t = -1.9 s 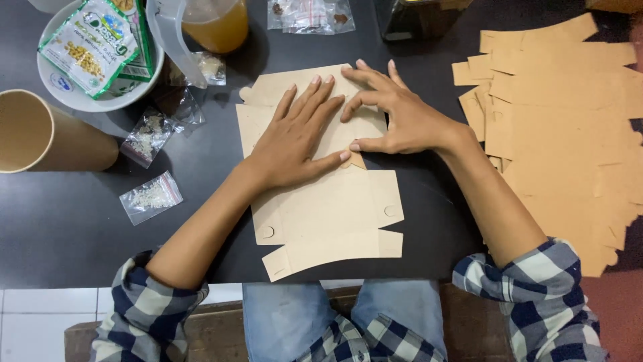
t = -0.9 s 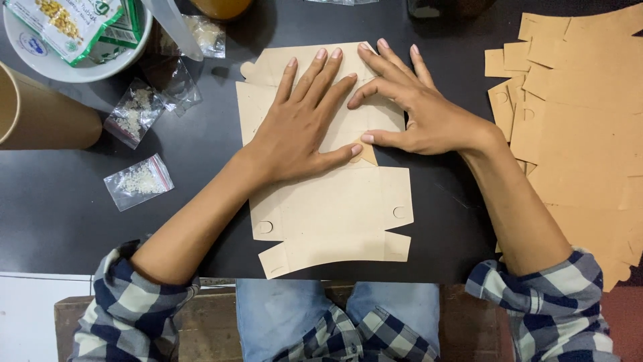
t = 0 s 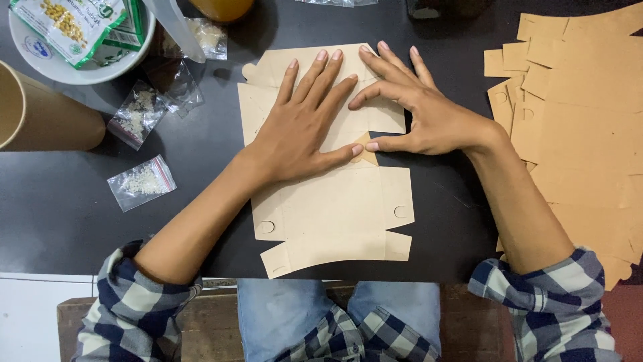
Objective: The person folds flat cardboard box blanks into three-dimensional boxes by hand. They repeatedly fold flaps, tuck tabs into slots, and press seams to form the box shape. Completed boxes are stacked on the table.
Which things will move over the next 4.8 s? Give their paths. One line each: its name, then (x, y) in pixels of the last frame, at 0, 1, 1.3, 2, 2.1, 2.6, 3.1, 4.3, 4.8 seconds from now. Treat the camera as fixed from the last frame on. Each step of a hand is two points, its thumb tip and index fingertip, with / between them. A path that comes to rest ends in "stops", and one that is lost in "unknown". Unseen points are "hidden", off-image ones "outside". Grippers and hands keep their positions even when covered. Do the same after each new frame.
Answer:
left hand: (364, 146)/(355, 78) (363, 147)/(356, 78) (364, 147)/(355, 78) (363, 147)/(356, 76) (363, 147)/(355, 77) (345, 139)/(342, 88) (250, 147)/(299, 93) (295, 152)/(296, 77) (299, 155)/(298, 69)
right hand: (366, 150)/(352, 111) (370, 163)/(354, 114) (367, 156)/(352, 111) (364, 149)/(355, 113) (368, 158)/(355, 113) (364, 141)/(354, 112) (366, 141)/(315, 112) (362, 133)/(321, 113) (320, 175)/(301, 171)

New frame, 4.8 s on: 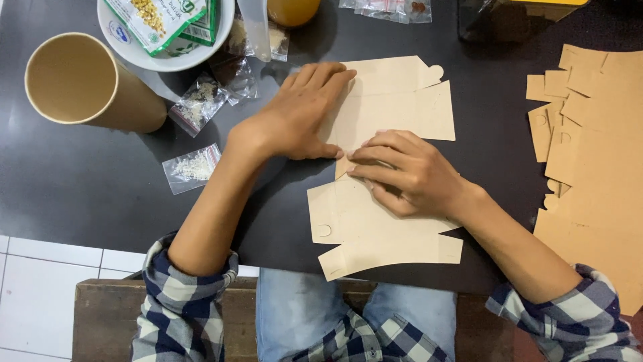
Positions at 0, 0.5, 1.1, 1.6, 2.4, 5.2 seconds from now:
left hand: (341, 157)/(352, 76) (339, 177)/(357, 82) (340, 161)/(354, 78) (337, 179)/(356, 83) stops
right hand: (367, 177)/(350, 171) (367, 175)/(351, 170) (368, 174)/(352, 170) (369, 174)/(353, 172) (368, 173)/(353, 171) (506, 289)/(507, 301)

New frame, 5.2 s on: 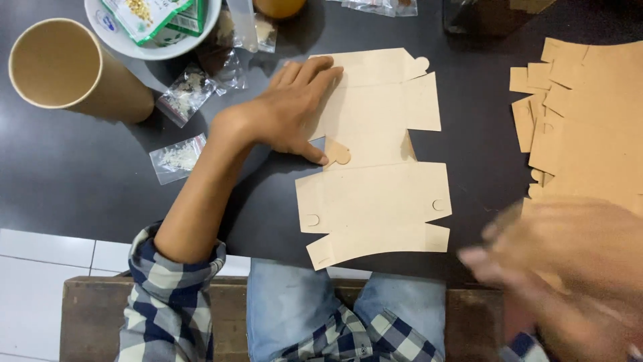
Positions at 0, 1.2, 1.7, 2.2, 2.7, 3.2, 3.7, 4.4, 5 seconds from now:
cream and brown cardboard box blank: (370, 157) (374, 158) (391, 160) (388, 109) (375, 114) (379, 130) stops
left hand: (325, 168)/(339, 72) (325, 161)/(351, 105) (336, 144)/(339, 139) (339, 83)/(317, 93) (317, 108)/(306, 113) (350, 125)/(332, 128) (377, 134)/(373, 111) (395, 145)/(403, 127) (395, 146)/(403, 127)
right hand: (477, 265)/(479, 277) (437, 130)/(397, 125) (441, 132)/(428, 128) (437, 109)/(453, 120) (423, 118)/(432, 112) (436, 107)/(435, 127) (414, 130)/(413, 123) (419, 122)/(418, 104) (416, 139)/(413, 102)

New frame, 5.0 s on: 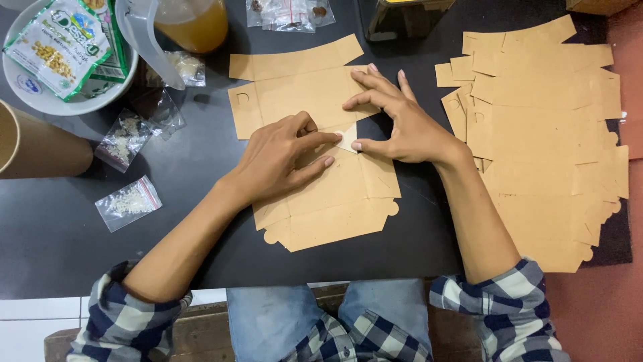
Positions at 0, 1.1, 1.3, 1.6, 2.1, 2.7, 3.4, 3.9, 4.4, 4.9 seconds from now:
left hand: (333, 159)/(339, 138) (331, 157)/(336, 139) (331, 158)/(337, 140) (331, 158)/(337, 139) (331, 157)/(338, 139) (316, 149)/(329, 138) (283, 150)/(294, 124) (270, 146)/(272, 122) (280, 159)/(278, 123) (279, 156)/(280, 126)
right hand: (354, 148)/(344, 113) (352, 149)/(351, 125) (352, 150)/(350, 125) (352, 144)/(350, 128) (351, 148)/(352, 125) (350, 133)/(352, 125) (341, 151)/(295, 143) (339, 151)/(290, 149) (340, 154)/(292, 156) (339, 152)/(292, 156)

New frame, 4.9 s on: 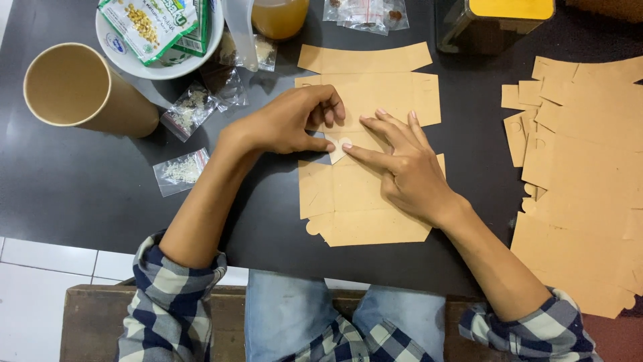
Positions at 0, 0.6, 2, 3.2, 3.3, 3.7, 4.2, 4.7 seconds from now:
left hand: (332, 150)/(339, 121) (331, 152)/(338, 122) (327, 145)/(339, 120) (327, 144)/(336, 123) (327, 139)/(338, 121) (328, 145)/(338, 123) (333, 162)/(337, 124) (325, 158)/(336, 149)
right hand: (392, 157)/(345, 153) (390, 154)/(346, 153) (391, 155)/(345, 153) (392, 155)/(345, 153) (392, 156)/(345, 152) (392, 155)/(345, 153) (390, 155)/(349, 145) (452, 147)/(411, 138)

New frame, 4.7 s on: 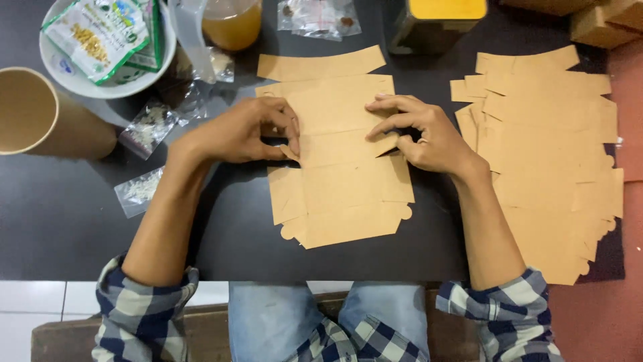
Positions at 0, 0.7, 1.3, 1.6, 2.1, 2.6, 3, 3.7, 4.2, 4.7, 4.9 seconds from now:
cream and brown cardboard box blank: (335, 148) (344, 129) (338, 164) (319, 188) (322, 200) stops
left hand: (292, 163)/(301, 153) (294, 105)/(290, 57) (308, 123)/(284, 100) (337, 155)/(342, 125) (363, 186)/(363, 150) (371, 191)/(355, 138) (353, 177)/(349, 144) (353, 175)/(346, 142) (353, 176)/(344, 143) (352, 177)/(348, 135) (352, 178)/(348, 132)
right hand: (410, 142)/(371, 137) (392, 125)/(396, 136) (396, 125)/(394, 123) (382, 154)/(385, 154) (380, 161)/(391, 164) (372, 145)/(363, 133) (354, 172)/(356, 99) (353, 137)/(360, 97) (353, 177)/(359, 95) (356, 131)/(360, 101) (356, 144)/(358, 102)

